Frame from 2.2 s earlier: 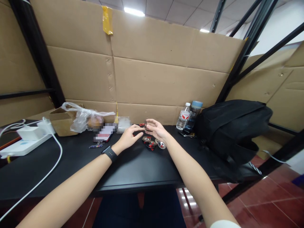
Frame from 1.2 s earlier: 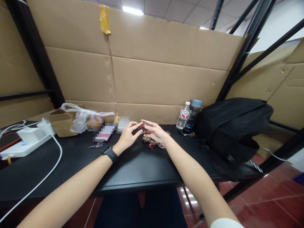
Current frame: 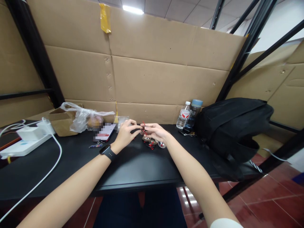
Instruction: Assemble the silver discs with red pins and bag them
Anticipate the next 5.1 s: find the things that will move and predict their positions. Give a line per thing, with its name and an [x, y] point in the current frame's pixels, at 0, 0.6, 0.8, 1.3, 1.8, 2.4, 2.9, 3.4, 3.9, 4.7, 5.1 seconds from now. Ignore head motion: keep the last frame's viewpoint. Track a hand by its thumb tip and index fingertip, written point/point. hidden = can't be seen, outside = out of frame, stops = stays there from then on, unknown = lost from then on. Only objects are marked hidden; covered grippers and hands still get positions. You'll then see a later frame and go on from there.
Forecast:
silver disc: [143, 129] [143, 130] [144, 130] [146, 130] [165, 124] [167, 126] [158, 128] [162, 126] [160, 125] hidden hidden
red pin: [143, 125] [141, 125] [142, 125] [135, 129] [133, 136] hidden hidden hidden hidden hidden hidden
left hand: [140, 129]/[140, 128] [140, 131]/[141, 130] [139, 130]/[140, 129] [132, 128]/[132, 129] [132, 135]/[131, 136] [132, 136]/[131, 136] [133, 136]/[133, 136] [133, 136]/[133, 136] [135, 135]/[135, 134] [141, 131]/[141, 131] [139, 133]/[140, 134]
right hand: [146, 129]/[142, 126] [144, 129]/[141, 126] [145, 128]/[142, 126] [146, 127]/[144, 127] [163, 125]/[165, 127] [167, 126]/[169, 130] [158, 128]/[158, 131] [162, 125]/[163, 130] [160, 125]/[162, 129] [140, 132]/[143, 133] [144, 135]/[146, 128]

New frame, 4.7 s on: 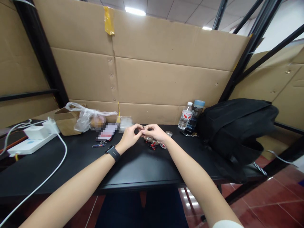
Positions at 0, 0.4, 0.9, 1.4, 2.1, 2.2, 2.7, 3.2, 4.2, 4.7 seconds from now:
silver disc: [144, 129] [147, 130] [168, 131] [168, 133] hidden hidden hidden hidden hidden hidden
silver disc: hidden hidden hidden hidden [151, 132] [148, 130] [144, 131] [168, 131] stops
silver disc: [148, 139] [148, 139] [148, 139] [148, 139] [148, 139] [148, 139] [148, 139] [148, 139] [147, 137] [143, 135]
red pin: hidden [143, 132] [135, 133] hidden hidden hidden hidden hidden hidden hidden
left hand: [143, 131]/[143, 131] [141, 133]/[142, 134] [133, 133]/[135, 133] [134, 135]/[135, 136] [139, 133]/[141, 132] [142, 132]/[143, 131] [143, 131]/[144, 131] [133, 133]/[133, 135] [135, 132]/[137, 133] [143, 136]/[144, 136]
right hand: [143, 132]/[145, 134] [146, 135]/[148, 128] [167, 133]/[167, 129] [168, 136]/[168, 132] [151, 132]/[150, 133] [149, 130]/[148, 131] [143, 131]/[144, 129] [167, 133]/[168, 129] [150, 141]/[147, 140] [145, 133]/[145, 133]

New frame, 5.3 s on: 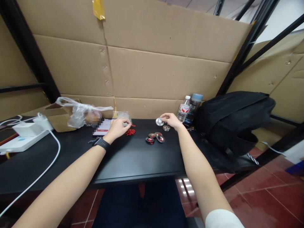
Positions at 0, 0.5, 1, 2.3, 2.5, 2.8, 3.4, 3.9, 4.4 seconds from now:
silver disc: [160, 122] [169, 122] hidden hidden hidden hidden hidden hidden hidden
silver disc: [152, 136] [152, 136] [151, 134] [158, 121] [166, 121] [166, 127] hidden hidden hidden
silver disc: [158, 134] [158, 134] [158, 134] [158, 134] [158, 134] [158, 134] [157, 132] [141, 127] [154, 123]
left hand: [131, 124]/[130, 126] [130, 129]/[130, 130] [130, 125]/[130, 127] [131, 125]/[129, 127] [131, 127]/[130, 129] [131, 127]/[129, 130] [132, 135]/[136, 130] [140, 128]/[140, 128] [133, 130]/[133, 131]
right hand: [160, 120]/[160, 119] [169, 125]/[166, 124] [155, 137]/[151, 135] [158, 119]/[158, 118] [166, 119]/[167, 119] [167, 125]/[168, 124] [159, 132]/[159, 132] [141, 127]/[142, 127] [154, 128]/[154, 122]

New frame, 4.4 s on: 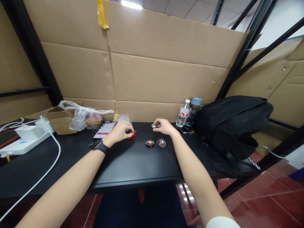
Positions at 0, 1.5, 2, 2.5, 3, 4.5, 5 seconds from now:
silver disc: [150, 144] [144, 128] [161, 125] [166, 129] [166, 129] hidden hidden
silver disc: [161, 143] [161, 143] [161, 143] [161, 143] [161, 143] [143, 129] [167, 130]
red pin: [151, 146] [144, 129] [132, 131] hidden hidden hidden hidden
red pin: hidden hidden [161, 144] [161, 144] [161, 144] [140, 128] [130, 132]
left hand: [134, 133]/[134, 134] [138, 129]/[140, 128] [133, 130]/[131, 132] [132, 133]/[130, 134] [133, 132]/[132, 133] [138, 127]/[138, 128] [130, 132]/[130, 133]
right hand: [154, 131]/[155, 126] [139, 134]/[138, 126] [161, 129]/[159, 121] [165, 133]/[164, 129] [165, 135]/[164, 129] [144, 135]/[143, 126] [167, 133]/[166, 127]

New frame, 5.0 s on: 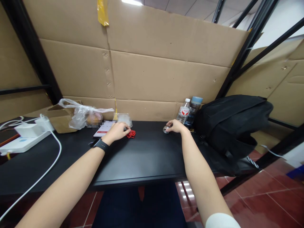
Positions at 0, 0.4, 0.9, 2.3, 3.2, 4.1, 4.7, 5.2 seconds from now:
left hand: [130, 130]/[130, 131] [130, 129]/[130, 132] [130, 130]/[131, 131] [130, 130]/[131, 131] [136, 137]/[137, 129] [137, 137]/[137, 131] [132, 137]/[133, 135] [135, 137]/[134, 137]

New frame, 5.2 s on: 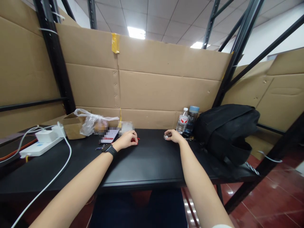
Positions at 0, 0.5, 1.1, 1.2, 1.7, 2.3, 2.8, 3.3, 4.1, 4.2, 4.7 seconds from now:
silver disc: [167, 136] [161, 130] [144, 132] [144, 132] [144, 132] [145, 135] [150, 139] [150, 140] [150, 140] [150, 140] hidden
silver disc: hidden hidden [166, 137] [166, 137] [166, 137] [166, 137] [166, 137] [166, 135] [156, 130] [147, 131] [143, 133]
red pin: [138, 139] [138, 135] [141, 133] [141, 132] [142, 132] [144, 135] [147, 136] [150, 137] [150, 137] hidden hidden
left hand: [138, 144]/[137, 143] [139, 135]/[139, 136] [141, 133]/[142, 133] [141, 132]/[142, 133] [141, 132]/[142, 133] [146, 138]/[146, 133] [137, 145]/[139, 143] [141, 139]/[141, 140] [142, 134]/[142, 136] stops
right hand: [167, 140]/[165, 134] [159, 136]/[158, 130] [142, 137]/[144, 130] [141, 137]/[144, 131] [143, 134]/[144, 133] [147, 135]/[147, 137] [151, 135]/[151, 137] [166, 138]/[164, 134] [154, 135]/[154, 128] [147, 136]/[148, 128] [142, 138]/[144, 132]

